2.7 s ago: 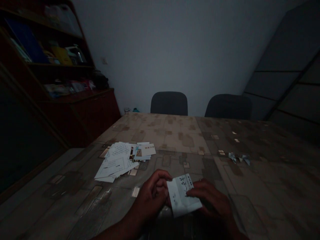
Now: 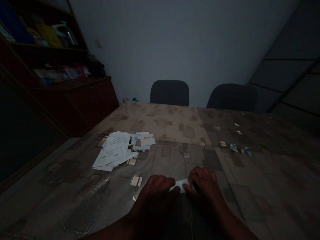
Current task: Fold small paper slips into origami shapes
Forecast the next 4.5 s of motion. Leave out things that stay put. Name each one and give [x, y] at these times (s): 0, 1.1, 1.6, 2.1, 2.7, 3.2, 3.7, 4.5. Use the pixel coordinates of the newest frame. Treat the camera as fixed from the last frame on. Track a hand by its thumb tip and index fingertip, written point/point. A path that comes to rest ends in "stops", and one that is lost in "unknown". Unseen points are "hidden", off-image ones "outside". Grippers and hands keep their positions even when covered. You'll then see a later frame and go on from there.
left hand: [171, 195]/[176, 192] [178, 221]/[181, 195] [175, 220]/[179, 196] [166, 216]/[171, 197] [161, 206]/[169, 196] [172, 195]/[179, 180] [171, 182]/[174, 183] [171, 189]/[172, 196]
right hand: [187, 184]/[191, 187] [187, 184]/[189, 186] [185, 187]/[186, 172] [184, 189]/[185, 168] [193, 186]/[189, 169] [190, 191]/[186, 185] [190, 188]/[188, 192] [189, 191]/[186, 193]

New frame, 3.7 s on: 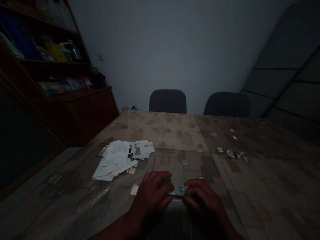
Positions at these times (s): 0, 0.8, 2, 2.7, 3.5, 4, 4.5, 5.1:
small white printed paper slip: [178, 191] [180, 198] [178, 191] [177, 191] [176, 192] [182, 187] [181, 190] [180, 196]
left hand: [170, 190]/[173, 191] [170, 198]/[171, 205] [171, 196]/[176, 191] [169, 201]/[166, 205] [162, 204]/[170, 203] [169, 189]/[174, 184] [173, 191]/[176, 195] [175, 193]/[177, 199]
right hand: [188, 196]/[186, 200] [188, 198]/[185, 201] [185, 190]/[186, 188] [189, 191]/[187, 179] [186, 193]/[184, 188] [192, 192]/[189, 193] [188, 192]/[187, 196] [184, 195]/[183, 201]

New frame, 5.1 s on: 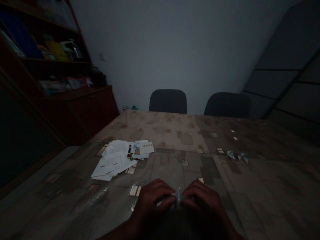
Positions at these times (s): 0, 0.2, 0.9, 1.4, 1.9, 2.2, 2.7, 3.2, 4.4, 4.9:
left hand: [174, 194]/[176, 200] [177, 196]/[178, 202] [177, 202]/[180, 205] [176, 201]/[176, 205] [175, 201]/[174, 208] [172, 196]/[172, 202] [172, 194]/[172, 199] [173, 194]/[174, 195] [175, 198]/[176, 202] [174, 192]/[170, 198]
right hand: [183, 196]/[183, 202] [182, 198]/[182, 203] [183, 196]/[185, 196] [183, 196]/[184, 199] [185, 193]/[187, 199] [184, 195]/[184, 196] [183, 192]/[184, 198] [184, 192]/[185, 197] [183, 192]/[182, 195] [185, 192]/[183, 186]

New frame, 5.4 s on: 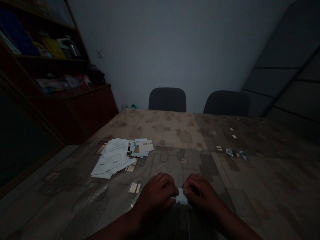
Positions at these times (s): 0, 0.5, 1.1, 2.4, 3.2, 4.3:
left hand: [170, 195]/[177, 194] [173, 195]/[171, 204] [172, 199]/[173, 205] [173, 200]/[173, 196] [173, 206]/[171, 213] [175, 200]/[177, 201]
right hand: [184, 190]/[186, 196] [186, 196]/[183, 197] [187, 203]/[185, 208] [187, 203]/[186, 205] [189, 202]/[188, 211] [186, 194]/[184, 197]

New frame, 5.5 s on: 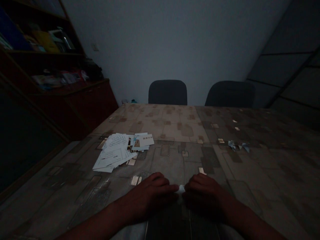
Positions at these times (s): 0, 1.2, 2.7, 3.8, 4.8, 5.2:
left hand: [173, 200]/[180, 192] [174, 201]/[177, 202] [164, 203]/[167, 204] [170, 219]/[176, 205] stops

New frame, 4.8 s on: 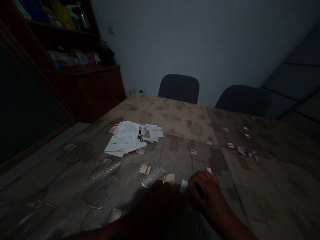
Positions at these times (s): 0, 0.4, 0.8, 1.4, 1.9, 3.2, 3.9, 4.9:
small white printed paper slip: [184, 186] [184, 186] [184, 186] [186, 188] [185, 188] [185, 188] [186, 174] [182, 183]
left hand: [174, 211]/[185, 198] [174, 210]/[183, 198] [174, 210]/[183, 196] [172, 210]/[183, 197] [174, 213]/[183, 197] [170, 188]/[171, 192] [181, 170]/[190, 169] [174, 184]/[177, 183]
right hand: [190, 187]/[192, 192] [191, 187]/[192, 192] [191, 187]/[192, 192] [192, 181]/[195, 192] [191, 188]/[192, 189] [191, 186]/[191, 191] [194, 174]/[192, 177] [191, 191]/[188, 194]

